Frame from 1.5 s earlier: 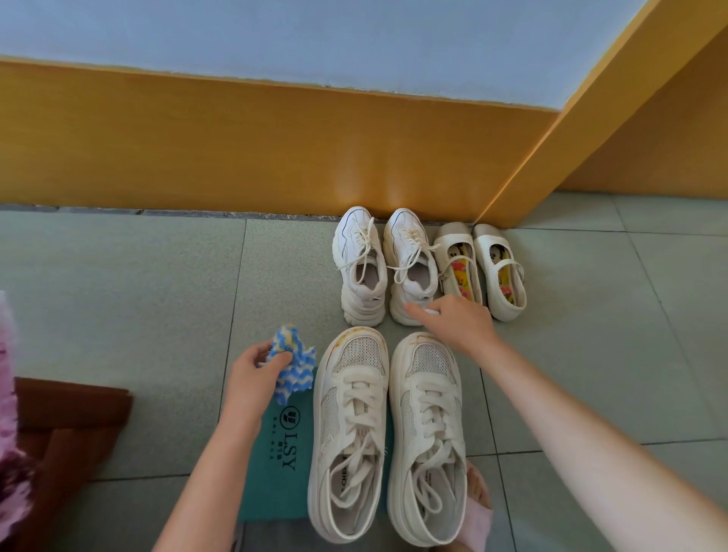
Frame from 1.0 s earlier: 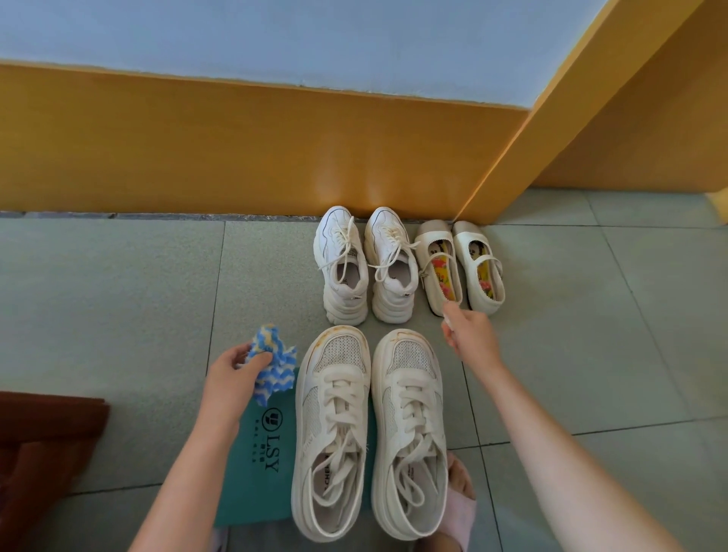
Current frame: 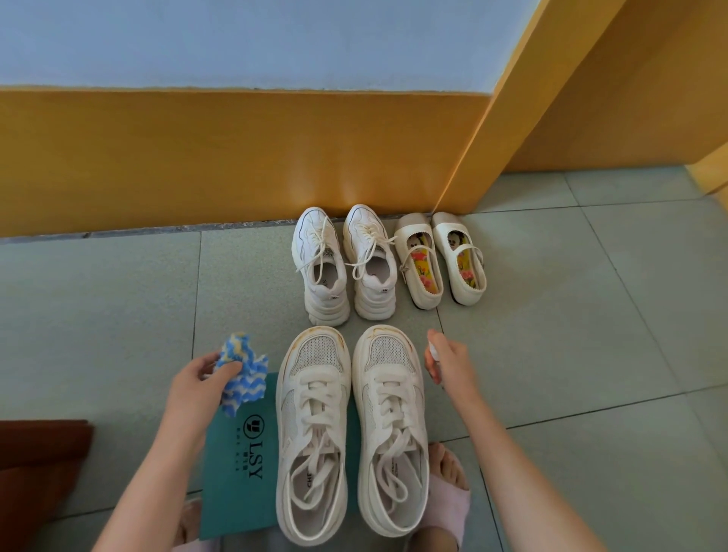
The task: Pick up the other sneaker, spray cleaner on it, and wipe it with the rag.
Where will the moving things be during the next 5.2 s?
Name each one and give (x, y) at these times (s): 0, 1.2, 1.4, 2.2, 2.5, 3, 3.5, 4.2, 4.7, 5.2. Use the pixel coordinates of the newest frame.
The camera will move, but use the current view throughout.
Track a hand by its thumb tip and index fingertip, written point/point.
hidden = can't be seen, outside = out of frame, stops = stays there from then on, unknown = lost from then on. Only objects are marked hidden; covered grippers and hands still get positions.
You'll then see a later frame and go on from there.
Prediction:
blue and white patterned rag: (242, 373) (241, 379) (241, 379) (240, 376) (220, 370) (153, 357) (199, 338) (410, 288) (428, 327) (414, 334)
small white spray bottle: (435, 354) (443, 356) (439, 353) (415, 305) (362, 281) (227, 402) (236, 416) stops
left hand: (238, 363)/(230, 351) (237, 368)/(228, 356) (238, 367)/(229, 355) (236, 364)/(227, 354) (211, 359)/(203, 350) (139, 347)/(127, 338) (186, 327)/(168, 307) (391, 266)/(401, 270) (422, 381)/(360, 339) (417, 406)/(360, 355)
right hand: (424, 332)/(429, 365) (430, 327)/(433, 359) (422, 323)/(429, 356) (393, 281)/(409, 317) (344, 284)/(337, 279) (218, 418)/(218, 399) (239, 401)/(237, 342) (406, 280)/(409, 252) (419, 320)/(413, 302) (410, 333)/(394, 317)

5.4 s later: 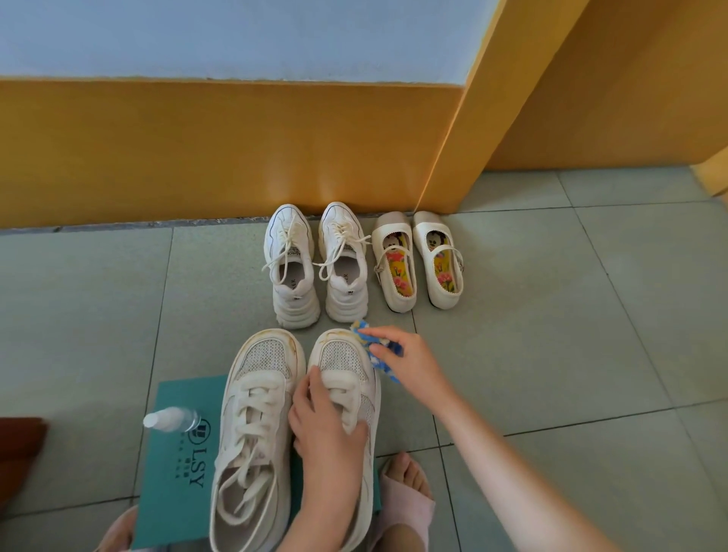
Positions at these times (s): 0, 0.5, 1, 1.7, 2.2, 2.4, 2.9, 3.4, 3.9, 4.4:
blue and white patterned rag: (375, 348) (386, 373) (392, 413) (338, 319) (366, 338) (374, 347) (397, 407) (401, 339) (364, 340) (384, 373)
right hand: (371, 346)/(357, 327) (378, 370)/(370, 349) (385, 407)/(376, 387) (345, 314)/(321, 315) (367, 337)/(341, 328) (371, 343)/(350, 329) (393, 402)/(374, 384) (403, 333)/(396, 305) (360, 344)/(353, 317) (380, 378)/(380, 352)

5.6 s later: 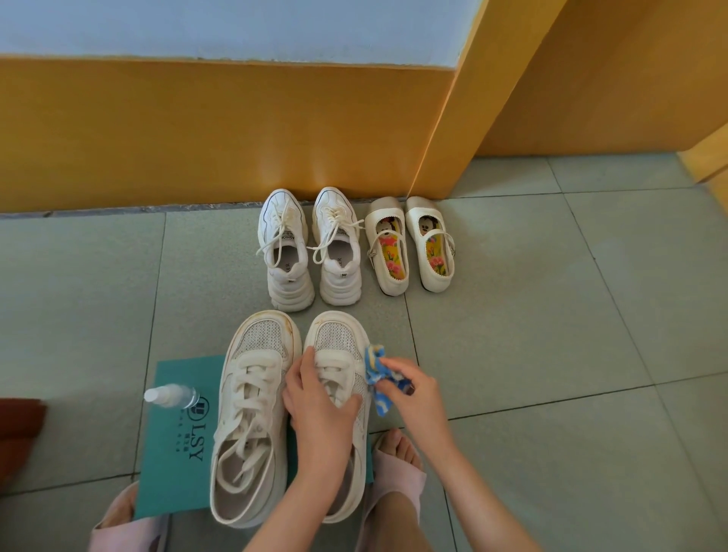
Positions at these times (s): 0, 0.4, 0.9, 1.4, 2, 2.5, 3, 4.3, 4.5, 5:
blue and white patterned rag: (381, 377) (378, 338) (407, 384) (307, 296) (247, 303) (319, 295) (348, 307) (319, 349) (322, 312) (342, 311)
white mesh sneaker, right foot: (336, 414) (337, 415) (332, 421) (305, 444) (298, 431) (314, 424) (326, 422) (339, 430) stops
left hand: (357, 394)/(311, 345) (359, 393)/(310, 345) (356, 383)/(305, 337) (279, 281)/(306, 273) (234, 289)/(241, 279) (318, 287)/(322, 274) (347, 304)/(354, 296) (311, 330)/(317, 327) (308, 291)/(311, 292) (329, 301)/(336, 283)
right hand: (378, 383)/(376, 361) (373, 341)/(373, 317) (405, 388)/(404, 360) (298, 297)/(302, 273) (297, 376)/(363, 334) (319, 375)/(381, 337) (325, 376)/(379, 337) stops

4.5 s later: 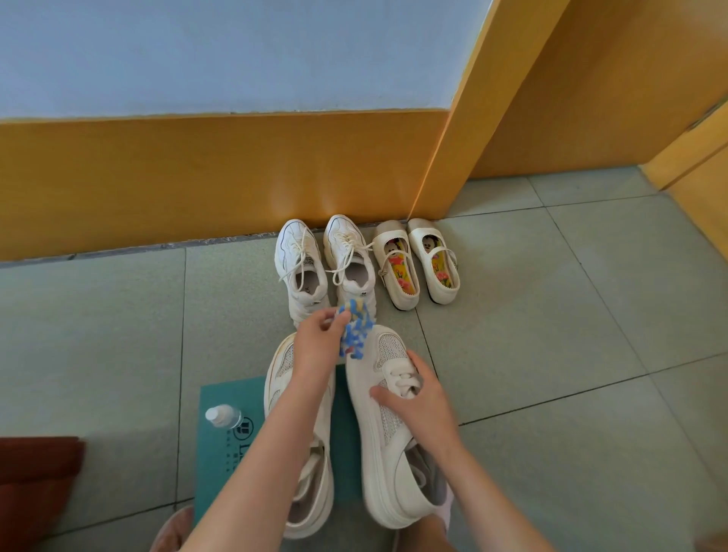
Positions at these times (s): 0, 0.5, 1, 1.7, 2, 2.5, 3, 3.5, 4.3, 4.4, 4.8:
blue and white patterned rag: (356, 327) (372, 325) (370, 330) (365, 360) (369, 337) (380, 330) (370, 333) (370, 359) (380, 449) (380, 456) (383, 493)
left hand: (343, 309)/(344, 310) (360, 317)/(364, 300) (381, 329)/(372, 312) (366, 354)/(360, 350) (368, 328)/(364, 317) (387, 326)/(387, 318) (365, 324)/(362, 315) (368, 353)/(364, 342) (377, 444)/(376, 428) (378, 451)/(377, 436) (385, 491)/(382, 479)

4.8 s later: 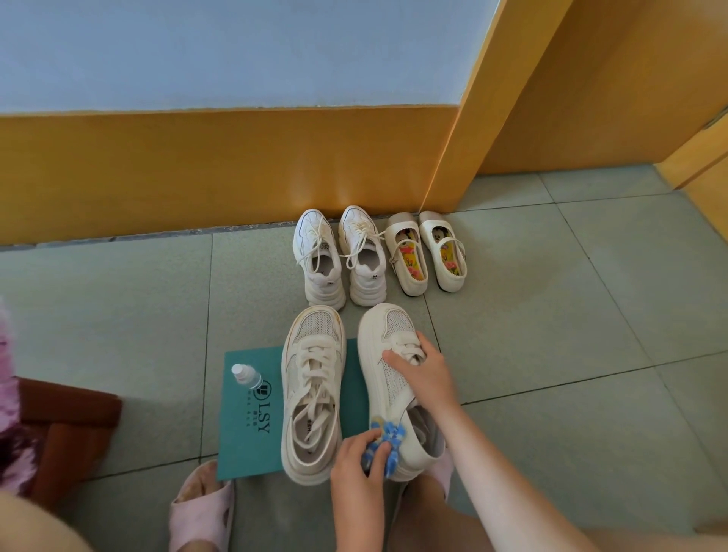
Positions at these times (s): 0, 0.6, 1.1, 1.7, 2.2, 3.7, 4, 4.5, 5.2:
blue and white patterned rag: (386, 445) (393, 488) (356, 427) (480, 367) (424, 337) (417, 340) (454, 386) (428, 431) (440, 486)
white mesh sneaker, right foot: (396, 389) (389, 391) (387, 401) (392, 400) (389, 392) stops
left hand: (388, 445)/(386, 432) (403, 486)/(405, 463) (358, 413)/(358, 399) (412, 372)/(387, 340) (404, 387)/(361, 352) (402, 386)/(367, 355) (400, 386)/(362, 353) (399, 387)/(364, 356) (409, 386)/(366, 355)
right hand: (378, 352)/(409, 330) (370, 354)/(409, 328) (411, 333)/(418, 322) (473, 357)/(481, 337) (419, 335)/(418, 315) (418, 341)/(400, 327) (447, 383)/(452, 362) (418, 430)/(423, 404) (417, 480)/(430, 456)

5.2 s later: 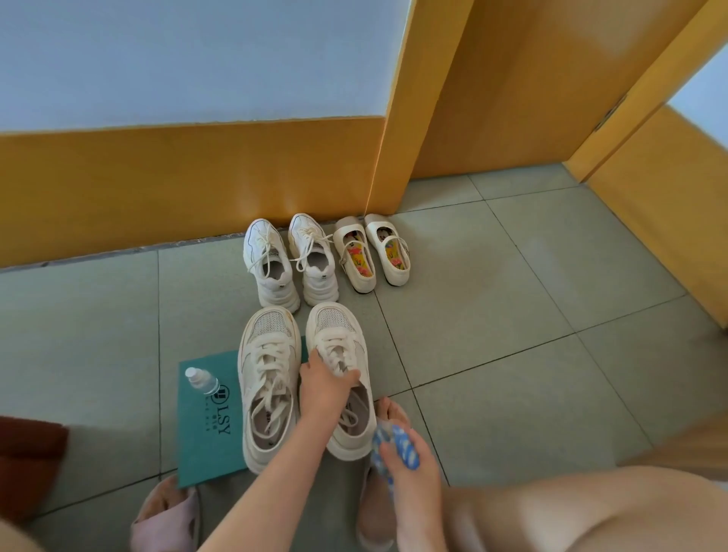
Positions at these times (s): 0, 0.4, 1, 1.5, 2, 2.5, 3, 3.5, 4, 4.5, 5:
blue and white patterned rag: (392, 452) (348, 344) (314, 312) (277, 296) (275, 307) (279, 321) (286, 342) (290, 365) (281, 310) (283, 325) (292, 359)
left hand: (358, 367)/(318, 346) (288, 362)/(243, 337) (286, 375)/(234, 353) (270, 378)/(233, 360) (264, 379)/(232, 361) stops
right hand: (371, 450)/(382, 427) (335, 340)/(342, 320) (306, 307)/(304, 289) (265, 280)/(259, 278) (269, 304)/(257, 293) (279, 326)/(265, 308) (283, 346)/(269, 330) (288, 360)/(271, 345) (276, 302)/(272, 287) (276, 330)/(269, 309) (287, 363)/(273, 343)

